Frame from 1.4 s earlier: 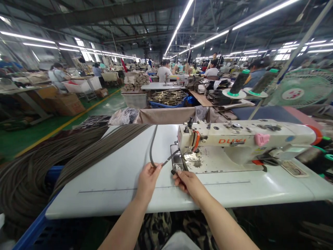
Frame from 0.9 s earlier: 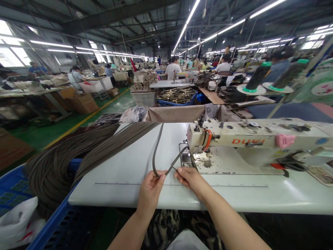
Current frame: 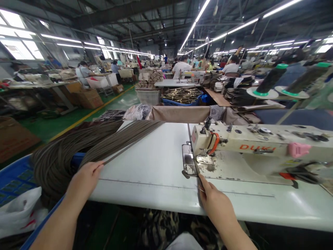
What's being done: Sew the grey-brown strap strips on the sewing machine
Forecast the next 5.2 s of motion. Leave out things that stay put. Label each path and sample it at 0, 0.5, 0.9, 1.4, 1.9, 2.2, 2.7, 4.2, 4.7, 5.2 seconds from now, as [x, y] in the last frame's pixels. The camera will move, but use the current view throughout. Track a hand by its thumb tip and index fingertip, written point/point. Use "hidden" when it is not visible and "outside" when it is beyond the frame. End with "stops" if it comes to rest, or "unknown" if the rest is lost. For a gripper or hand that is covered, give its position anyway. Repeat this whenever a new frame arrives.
grey-brown strap strip: [197, 167] [196, 166] [196, 166] [197, 169] [199, 176] [203, 193] [201, 184] [190, 132] stops
small thread snips: [201, 190] [201, 189] [202, 188] [201, 190] [202, 193] [215, 191] [214, 191] stops
right hand: [203, 187]/[199, 175] [202, 186]/[200, 174] [202, 185]/[200, 174] [204, 188]/[201, 175] [204, 190]/[201, 176] [211, 185]/[208, 175] [214, 188]/[209, 181] [214, 190]/[209, 183] stops

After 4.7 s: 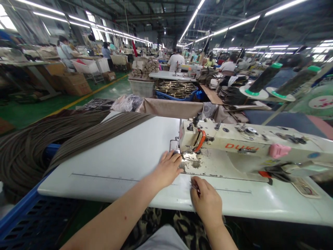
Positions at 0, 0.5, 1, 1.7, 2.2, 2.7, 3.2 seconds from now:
grey-brown strap strip: [181, 125] [181, 125] [179, 126] [163, 136] [166, 144] [158, 151] [147, 161]
small thread snips: [196, 187] [195, 187] [195, 187] [194, 187] [193, 186] [195, 188] [249, 227]
left hand: [182, 169]/[184, 158] [179, 150]/[183, 148] [181, 149]/[185, 146] [175, 157]/[177, 157] [180, 165]/[180, 165] unknown
right hand: [197, 186]/[193, 179] [197, 187]/[193, 181] [198, 187]/[193, 181] [198, 187]/[193, 182] [198, 188]/[193, 183] [199, 189]/[194, 182] [255, 223]/[237, 217]

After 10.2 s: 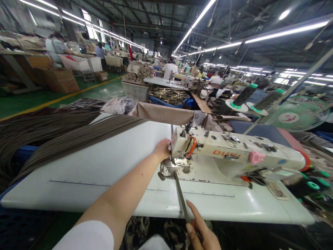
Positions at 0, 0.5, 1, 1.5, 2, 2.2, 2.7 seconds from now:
grey-brown strap strip: hidden hidden [174, 130] [168, 133] [161, 135] [153, 141] [138, 156]
grey-brown strap strip: hidden [176, 182] [175, 180] [175, 180] [177, 174] [175, 170] [174, 166]
small thread snips: hidden hidden hidden hidden [185, 193] [172, 181] [159, 170]

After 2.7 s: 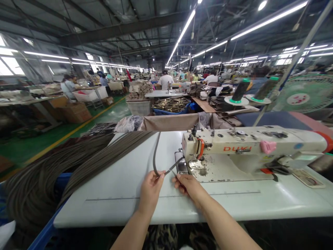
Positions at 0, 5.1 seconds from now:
left hand: [164, 175]/[162, 174] [104, 166]/[108, 165]

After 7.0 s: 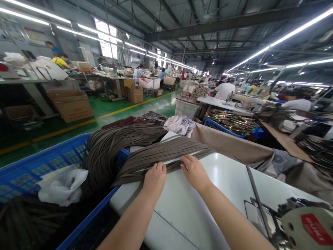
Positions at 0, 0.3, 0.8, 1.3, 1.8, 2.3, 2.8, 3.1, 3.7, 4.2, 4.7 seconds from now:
left hand: [161, 171]/[163, 169] [162, 172]/[164, 172] [162, 172]/[165, 170] [164, 172]/[166, 172] [172, 179]/[168, 174] [172, 178]/[168, 172] [173, 178]/[169, 175] [172, 178]/[168, 173] [172, 177]/[169, 167] [172, 177]/[168, 173] [171, 176]/[167, 162]
right hand: [183, 164]/[179, 160] [175, 157]/[172, 155] [176, 155]/[173, 155] [177, 159]/[174, 157] [176, 161]/[172, 159] [177, 163]/[175, 163] [176, 160]/[173, 156] [176, 159]/[175, 160] [177, 161]/[174, 160] [176, 162]/[174, 160] [178, 164]/[176, 164]

